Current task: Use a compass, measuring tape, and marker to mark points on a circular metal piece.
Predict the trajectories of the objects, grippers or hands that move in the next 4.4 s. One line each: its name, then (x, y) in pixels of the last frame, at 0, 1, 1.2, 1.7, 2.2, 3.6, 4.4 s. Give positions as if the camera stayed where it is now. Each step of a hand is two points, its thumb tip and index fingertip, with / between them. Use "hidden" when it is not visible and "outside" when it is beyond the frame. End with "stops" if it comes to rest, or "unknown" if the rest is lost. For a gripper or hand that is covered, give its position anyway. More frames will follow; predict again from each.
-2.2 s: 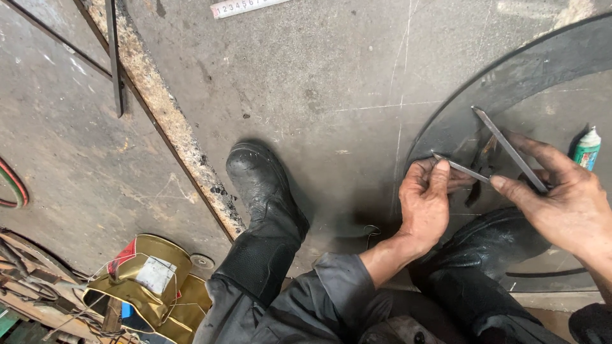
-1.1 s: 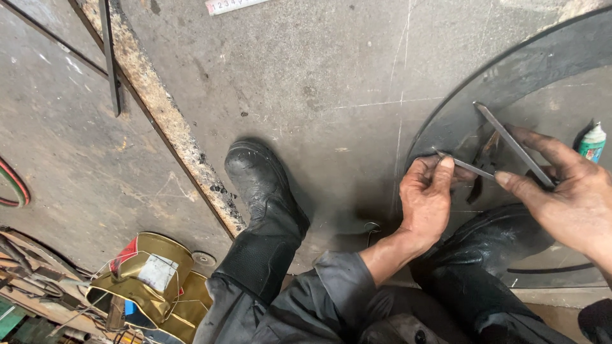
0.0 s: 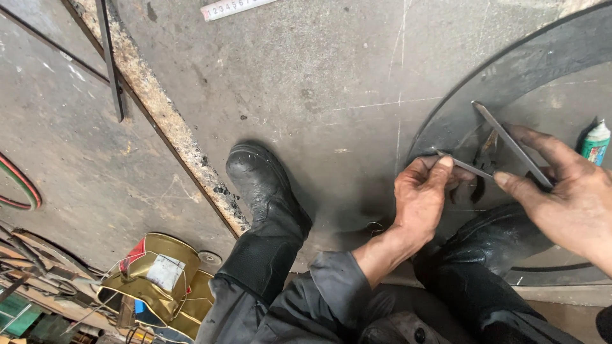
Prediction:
small metal divider compass: (516, 150) (211, 179) (271, 180) (391, 176) (400, 123) (314, 175) (317, 175)
green marker pen with white tip: (596, 144) (567, 175) (568, 222) (488, 239) (432, 200) outside outside
left hand: (448, 161)/(454, 165) (172, 74)/(196, 71) (295, 136)/(294, 128) (398, 166)/(405, 145) (421, 90)/(436, 70) (335, 106)/(351, 122) (336, 106)/(350, 124)
right hand: (498, 178)/(517, 132) (563, 180)/(574, 168) (540, 223)/(561, 200) (477, 239)/(491, 229) (429, 200)/(437, 200) outside outside

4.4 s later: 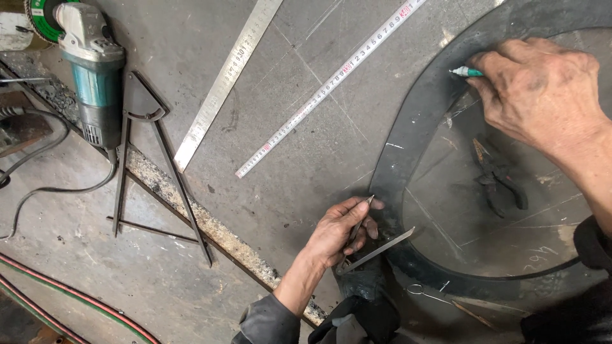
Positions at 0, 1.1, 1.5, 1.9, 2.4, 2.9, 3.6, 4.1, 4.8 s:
small metal divider compass: (373, 253) (370, 253) (373, 253) (373, 251) (371, 251) (372, 249) (371, 249) (373, 249) (488, 149)
green marker pen with white tip: (471, 72) (458, 77) (456, 76) (452, 76) (517, 93) (493, 57) (486, 66) (493, 62) (575, 141)
left hand: (364, 201)/(380, 208) (361, 201)/(378, 206) (362, 200)/(379, 205) (362, 200)/(379, 205) (358, 200)/(376, 205) (356, 200)/(374, 205) (357, 199)/(375, 205) (357, 198)/(375, 204) (413, 139)/(434, 136)
right hand: (474, 77)/(489, 67) (476, 79)/(482, 76) (478, 82)/(479, 75) (476, 78)/(481, 72) (496, 111)/(511, 78) (475, 72)/(490, 68) (469, 77)/(485, 73) (478, 77)/(493, 74) (495, 171)/(500, 151)

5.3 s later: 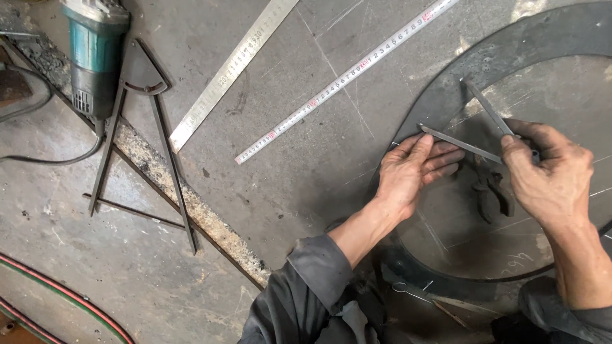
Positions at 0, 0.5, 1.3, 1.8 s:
right hand: (511, 138)/(514, 125) (514, 136)/(520, 123) (512, 134)/(521, 120) (520, 132)/(526, 117)

